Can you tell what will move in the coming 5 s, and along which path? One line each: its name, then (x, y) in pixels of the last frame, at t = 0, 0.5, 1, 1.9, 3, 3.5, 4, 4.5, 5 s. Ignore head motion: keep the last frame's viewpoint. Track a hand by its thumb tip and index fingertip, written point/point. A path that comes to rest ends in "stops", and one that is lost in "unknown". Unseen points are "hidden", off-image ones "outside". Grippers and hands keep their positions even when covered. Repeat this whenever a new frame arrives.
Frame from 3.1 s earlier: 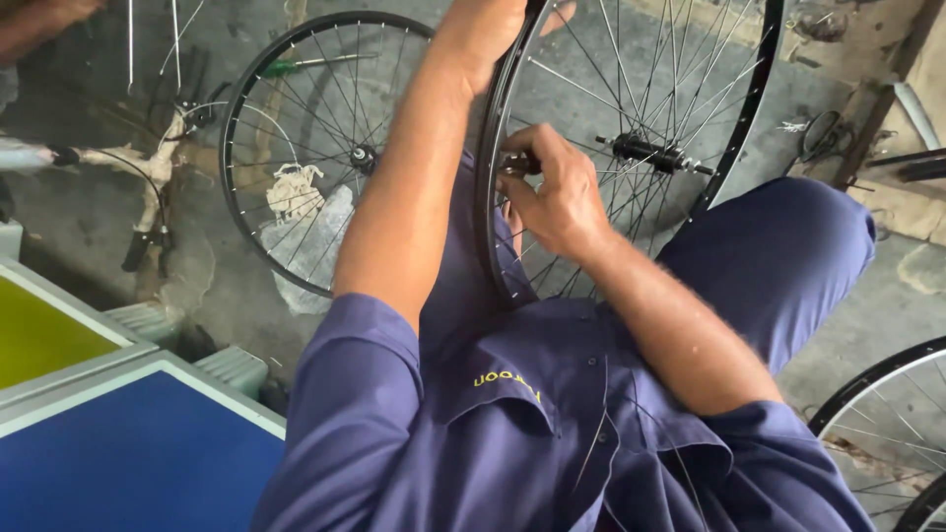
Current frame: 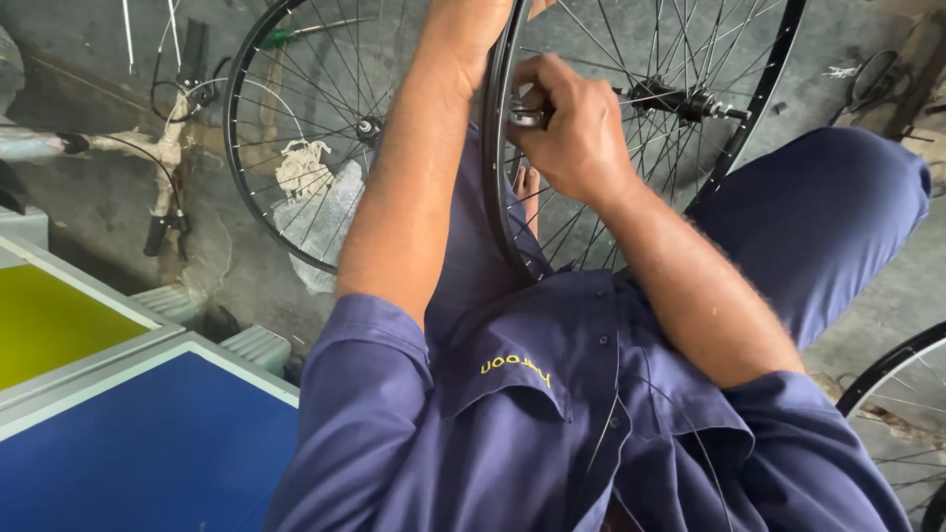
small metal spoke wrench: (526, 117) (532, 117) (521, 172) (527, 115) (528, 109) (531, 108) (521, 118) stops
right hand: (515, 136)/(529, 91) (520, 142)/(515, 100) (507, 191)/(508, 175) (512, 141)/(514, 93) (521, 133)/(528, 99) (512, 128)/(530, 92) (514, 133)/(519, 98) (515, 128)/(531, 103) (516, 145)/(513, 96)

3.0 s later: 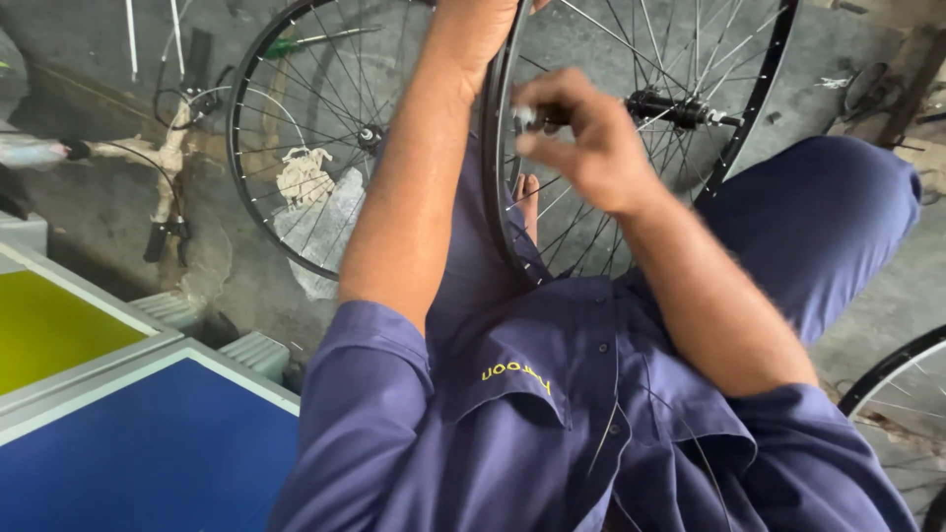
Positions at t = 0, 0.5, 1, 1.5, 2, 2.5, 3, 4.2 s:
black-rimmed spoked bicycle wheel: hidden (660, 105) (656, 111) (652, 110) (652, 114) (681, 120) (739, 132) (734, 141)
small metal spoke wrench: (532, 117) (534, 115) (524, 125) (521, 123) (525, 126) (564, 136) (781, 172) (742, 129)
right hand: (525, 140)/(532, 107) (515, 135)/(534, 100) (516, 139)/(522, 105) (519, 135)/(534, 110) (519, 151)/(517, 103) (568, 157)/(575, 134) (781, 195)/(790, 178) (736, 150)/(745, 138)

